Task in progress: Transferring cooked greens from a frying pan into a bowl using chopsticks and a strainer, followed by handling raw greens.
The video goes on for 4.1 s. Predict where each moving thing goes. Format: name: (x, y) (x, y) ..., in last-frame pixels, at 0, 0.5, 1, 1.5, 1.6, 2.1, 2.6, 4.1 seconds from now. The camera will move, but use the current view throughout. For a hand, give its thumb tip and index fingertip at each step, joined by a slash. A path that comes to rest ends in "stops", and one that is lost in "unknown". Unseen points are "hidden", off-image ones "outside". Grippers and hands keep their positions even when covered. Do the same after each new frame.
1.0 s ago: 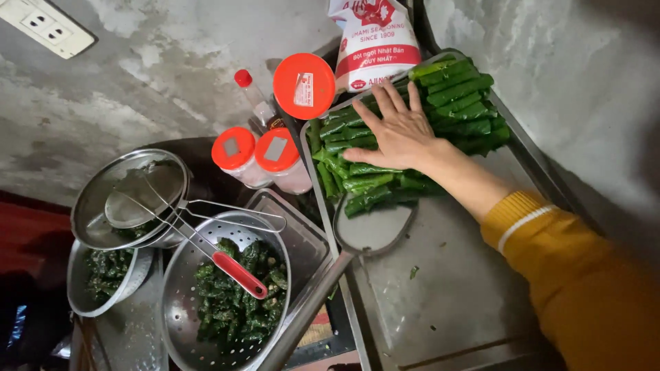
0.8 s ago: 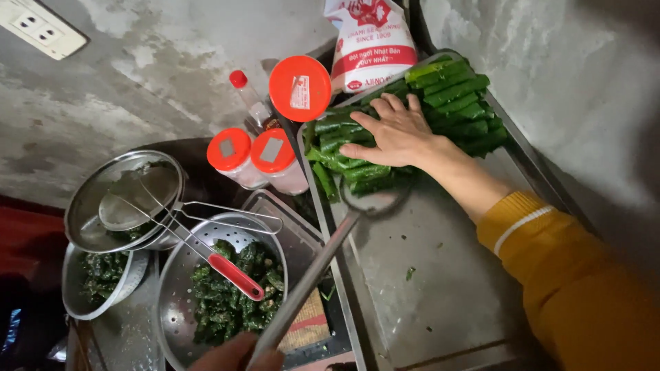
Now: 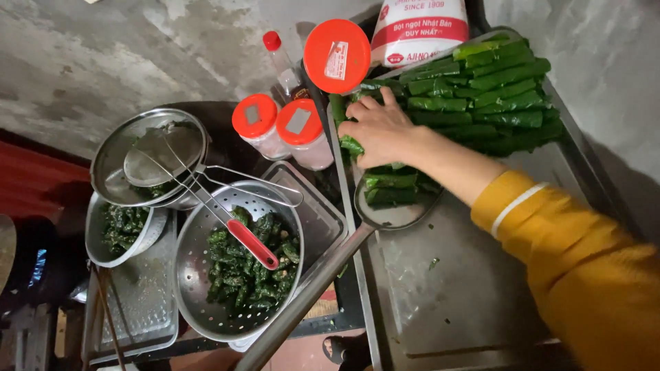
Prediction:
long-handled metal skimmer: (353, 200) (340, 199) (344, 188) (346, 203) (348, 204) (350, 209) (343, 217) (307, 245)
bunch of green leaf rolls: (379, 161) (369, 142) (378, 132) (380, 145) (380, 145) (381, 147) (379, 154) (381, 181)
right hand: (361, 167)/(342, 135) (367, 148)/(351, 114) (364, 153)/(354, 94) (367, 166)/(356, 108) (367, 166)/(357, 111) (367, 166)/(357, 117) (367, 169)/(351, 126) (357, 190)/(363, 139)

